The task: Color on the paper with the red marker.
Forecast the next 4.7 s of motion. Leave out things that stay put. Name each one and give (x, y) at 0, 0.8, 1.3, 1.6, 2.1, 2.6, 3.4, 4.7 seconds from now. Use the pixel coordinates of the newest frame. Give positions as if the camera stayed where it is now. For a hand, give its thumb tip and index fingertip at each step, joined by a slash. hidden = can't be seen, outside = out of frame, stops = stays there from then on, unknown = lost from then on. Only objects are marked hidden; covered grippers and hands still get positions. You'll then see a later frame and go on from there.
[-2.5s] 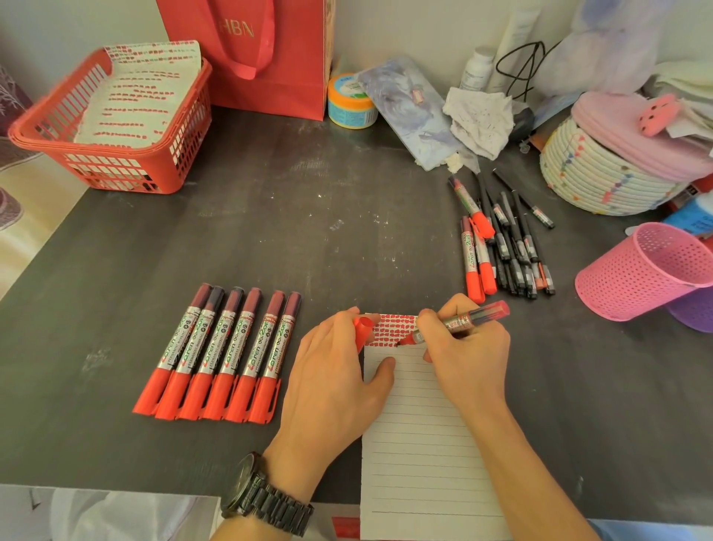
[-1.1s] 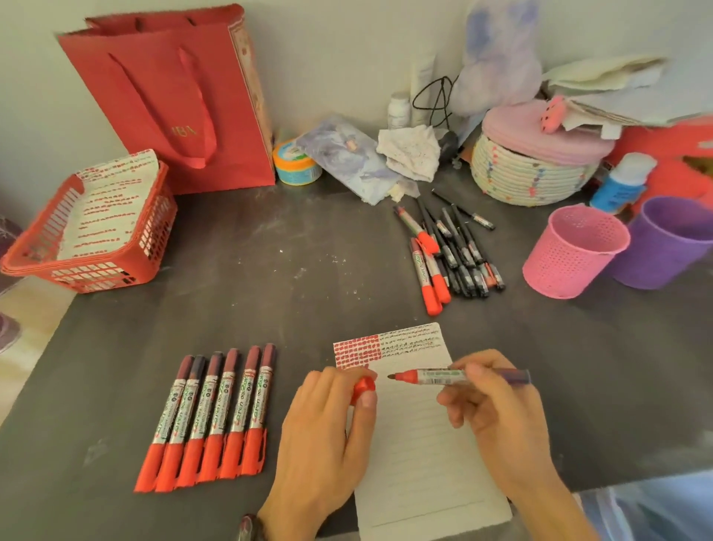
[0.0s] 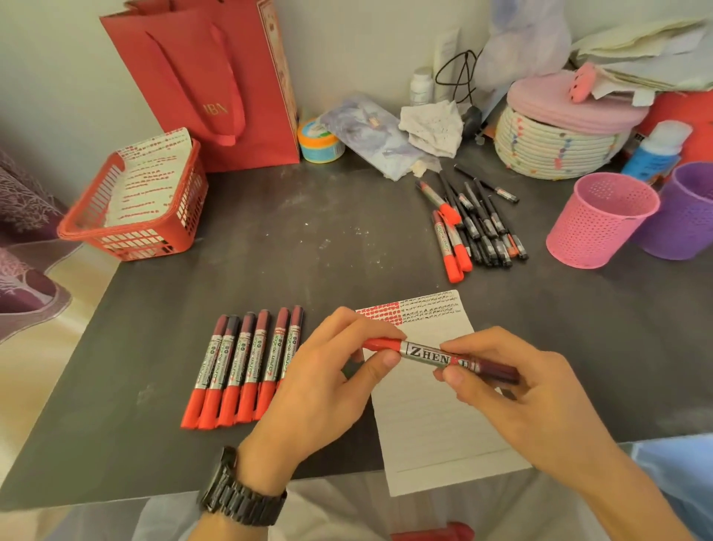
red marker: (440, 358) (410, 442) (412, 436) (389, 447) (192, 367) (179, 362) (184, 364) hidden
red marker: (439, 203) (439, 203) (439, 203) (439, 203) (439, 203) (439, 203) (439, 203) (429, 189)
left hand: (397, 351)/(404, 333) (354, 309)/(339, 360) (364, 319)/(374, 361) (348, 413)/(376, 422) (177, 399)/(190, 391) (171, 383)/(174, 368) (188, 375)/(177, 361) (430, 185)/(418, 209)
right hand: (445, 375)/(443, 355) (391, 448)/(395, 432) (390, 436)/(403, 432) (371, 466)/(364, 442) (315, 384)/(314, 345) (278, 390)/(297, 347) (269, 385)/(278, 343) (481, 311)/(469, 297)

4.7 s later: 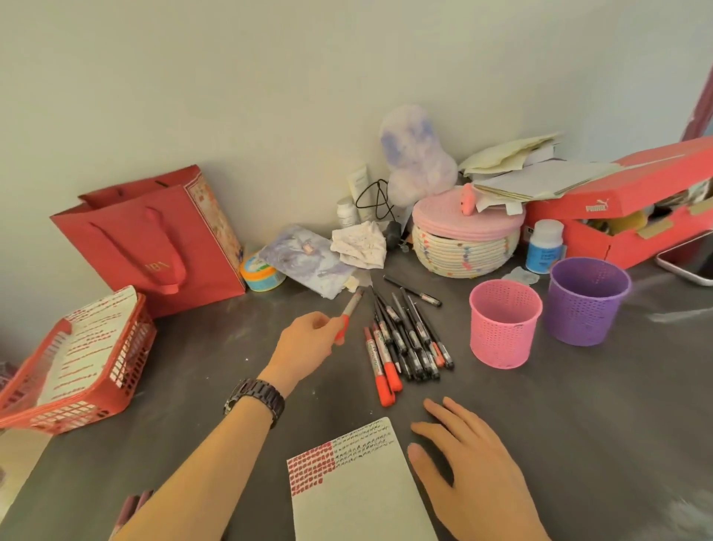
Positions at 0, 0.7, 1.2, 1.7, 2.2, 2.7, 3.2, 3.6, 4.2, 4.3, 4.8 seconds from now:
red marker: (350, 312) (325, 481) (376, 516) (395, 529) (505, 421) (405, 438) (374, 418) (371, 425) stops
left hand: (345, 313)/(341, 334) (280, 509)/outside (307, 516)/outside outside outside (311, 493)/(293, 457) (321, 494)/(296, 447) (328, 487)/(294, 449) stops
right hand: (406, 443)/(399, 423) (342, 456)/(333, 438) (377, 442)/(360, 505) (364, 462)/(416, 519) (488, 360)/(515, 412) (405, 398)/(368, 432) (337, 425)/(350, 446) (337, 433)/(347, 454) stops

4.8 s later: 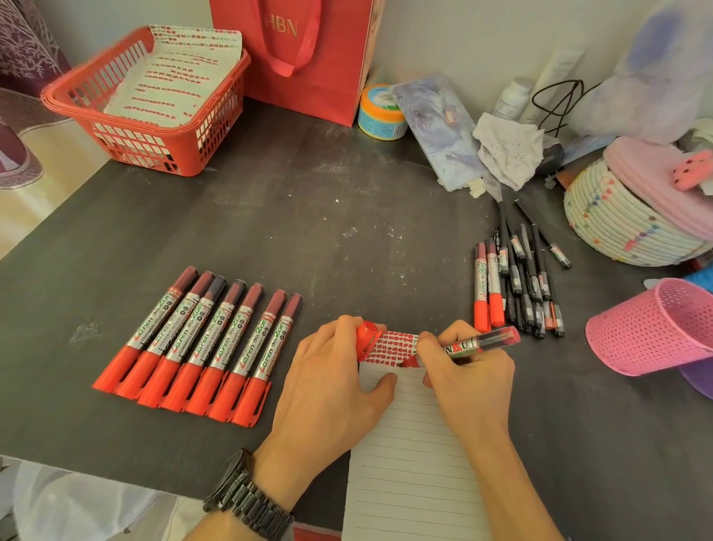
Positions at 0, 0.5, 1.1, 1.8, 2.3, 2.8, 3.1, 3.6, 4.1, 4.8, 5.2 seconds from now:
red marker: (463, 346) (494, 345) (538, 432) (519, 473) (461, 489) (420, 474) (377, 476) (366, 476) (299, 456) (150, 314) (147, 315)
left hand: (405, 379)/(380, 325) (401, 379)/(380, 326) (380, 376)/(375, 367) (414, 479)/(418, 426) (422, 484)/(446, 462) (420, 476)/(439, 373) (357, 326)/(338, 401) (356, 338)/(329, 426) (233, 476)/(267, 437) (71, 334)/(99, 334) (77, 353)/(97, 346)
right hand: (424, 334)/(428, 359) (459, 312)/(459, 345) (550, 427)/(518, 418) (553, 494)/(512, 485) (489, 532)/(459, 489) (454, 512)/(425, 477) (414, 540)/(377, 479) (398, 515)/(370, 499) (286, 501)/(295, 428) (267, 403)/(302, 357) (266, 407)/(294, 374)

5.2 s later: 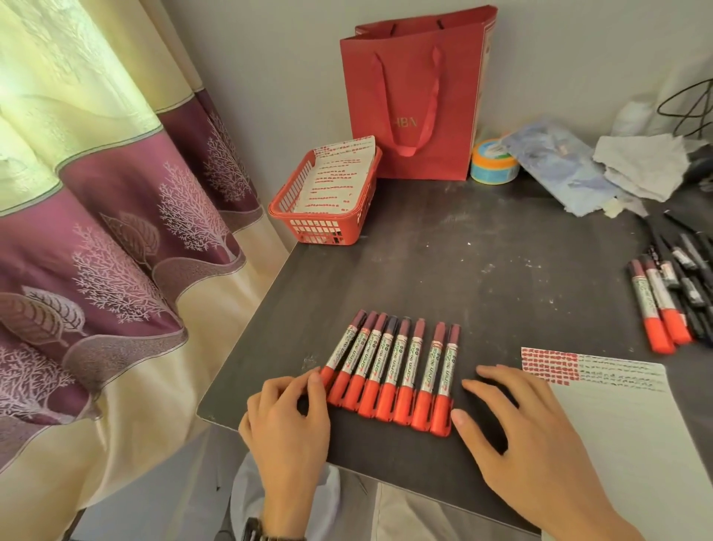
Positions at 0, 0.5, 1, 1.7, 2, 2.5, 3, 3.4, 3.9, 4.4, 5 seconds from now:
red marker: (648, 305) (648, 305) (648, 305) (632, 290) (582, 288) (702, 427) (665, 484) outside outside (677, 367) (667, 377)
left hand: (314, 375)/(319, 372) (321, 379)/(322, 369) (481, 329)/(486, 311) (637, 323)/(638, 307) (571, 300)/(559, 292) (661, 446)/(703, 431) (609, 439)/(580, 489) (642, 425)/(613, 473) (568, 366)/(549, 409) (581, 398)/(550, 350) (583, 397)/(543, 353)
right hand: (459, 416)/(467, 393) (459, 405)/(468, 393) (574, 396)/(565, 372) (696, 475)/(675, 441) (695, 480)/(672, 443) outside outside outside outside (630, 334)/(634, 348) (616, 356)/(638, 381)

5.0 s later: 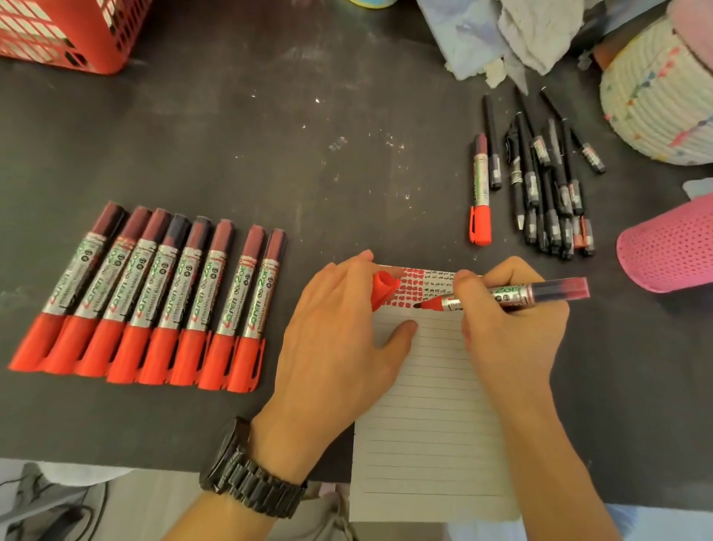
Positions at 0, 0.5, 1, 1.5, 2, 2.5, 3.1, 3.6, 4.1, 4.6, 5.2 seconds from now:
red marker: (504, 296) (502, 296) (502, 296) (502, 296) (514, 298) (577, 296) outside (607, 402) (486, 431) (410, 410) (424, 445)
left hand: (419, 323)/(387, 268) (417, 325)/(390, 267) (421, 327)/(391, 266) (420, 326)/(390, 269) (419, 330)/(391, 271) (421, 329)/(420, 272) (494, 387)/(430, 318) (486, 413)/(479, 344) (452, 430)/(461, 382) (280, 169)/(374, 234) (433, 232)/(394, 346)
right hand: (461, 272)/(477, 302) (460, 270)/(473, 301) (461, 271)/(473, 302) (464, 271)/(477, 302) (472, 270)/(488, 303) (564, 256)/(538, 267) outside/(699, 392) (662, 390)/(567, 367) (530, 452)/(462, 444) (456, 440)/(366, 443) (462, 467)/(381, 502)

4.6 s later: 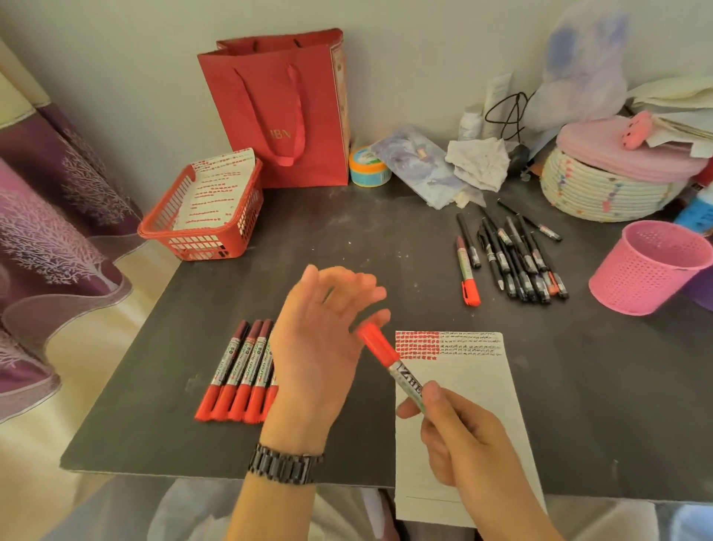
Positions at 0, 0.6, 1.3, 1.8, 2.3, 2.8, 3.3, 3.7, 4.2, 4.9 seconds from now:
red marker: (408, 382) (416, 402) (215, 341) (213, 357) (213, 366) (212, 365) stops
red marker: (467, 271) (467, 271) (467, 271) (467, 271) (467, 271) (467, 271) (467, 271) (464, 270) (436, 278) (482, 373)
left hand: (326, 270)/(360, 285) (395, 287)/(385, 338) (187, 364)/(201, 360) (191, 373)/(196, 363) (185, 382)/(190, 368) (189, 382)/(192, 372) (276, 373)/(269, 352) (470, 295)/(475, 273) (436, 282)/(430, 279) (424, 367)/(450, 389)
right hand: (429, 386)/(390, 410) (441, 407)/(404, 444) (348, 396)/(357, 362) (355, 421)/(363, 389) (362, 422)/(366, 391) (361, 434)/(364, 398) (333, 430)/(335, 400) (496, 388)/(492, 374) (500, 393)/(497, 376) (499, 360)/(465, 355)

